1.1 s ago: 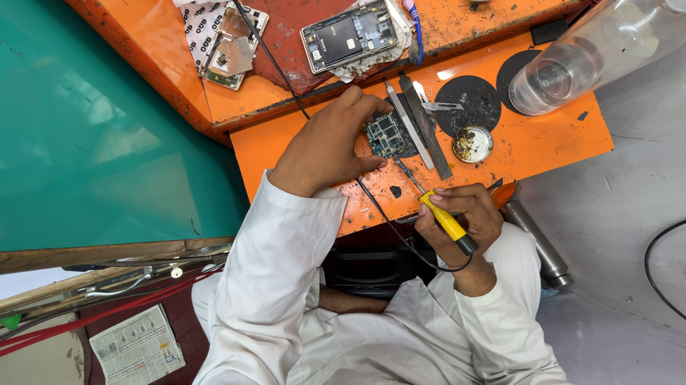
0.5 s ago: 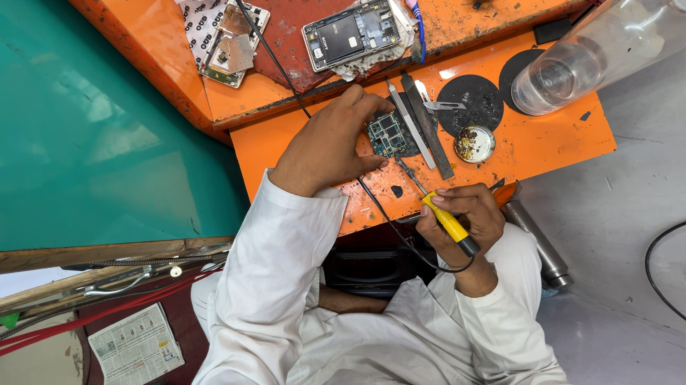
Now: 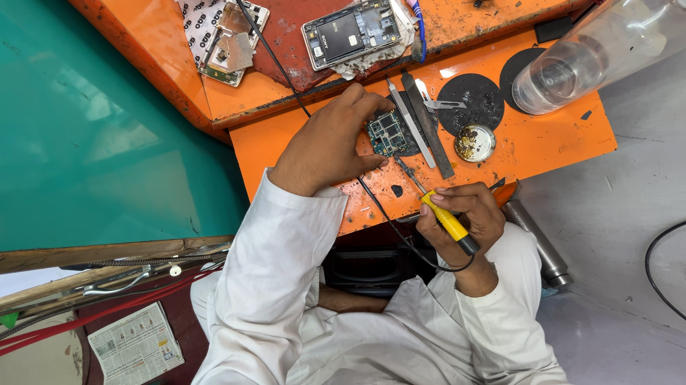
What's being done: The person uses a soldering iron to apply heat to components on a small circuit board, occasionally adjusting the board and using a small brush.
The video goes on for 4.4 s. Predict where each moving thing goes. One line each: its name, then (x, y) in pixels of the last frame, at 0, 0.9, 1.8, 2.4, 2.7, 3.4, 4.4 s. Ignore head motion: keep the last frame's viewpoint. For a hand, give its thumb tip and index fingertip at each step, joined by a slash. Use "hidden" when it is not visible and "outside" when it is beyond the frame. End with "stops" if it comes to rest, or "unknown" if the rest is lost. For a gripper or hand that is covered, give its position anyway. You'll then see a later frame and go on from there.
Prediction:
yellow-handled soldering iron: (441, 213) (440, 212) (443, 211) (442, 212) (443, 212) (444, 212) (502, 199)
right hand: (424, 204)/(436, 198) (423, 204)/(437, 197) (424, 203)/(438, 198) (424, 204)/(440, 197) (423, 205)/(438, 198) (427, 207)/(439, 199) (486, 180)/(503, 184)

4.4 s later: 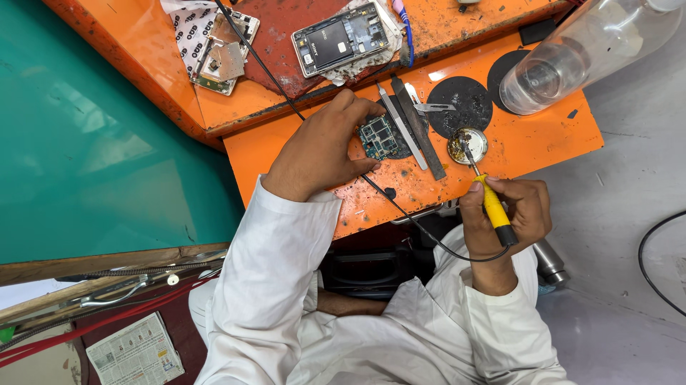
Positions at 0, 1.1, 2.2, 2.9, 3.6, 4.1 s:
yellow-handled soldering iron: (490, 199) (434, 212) stops
right hand: (475, 180)/(491, 184) (416, 205)/(432, 199) stops

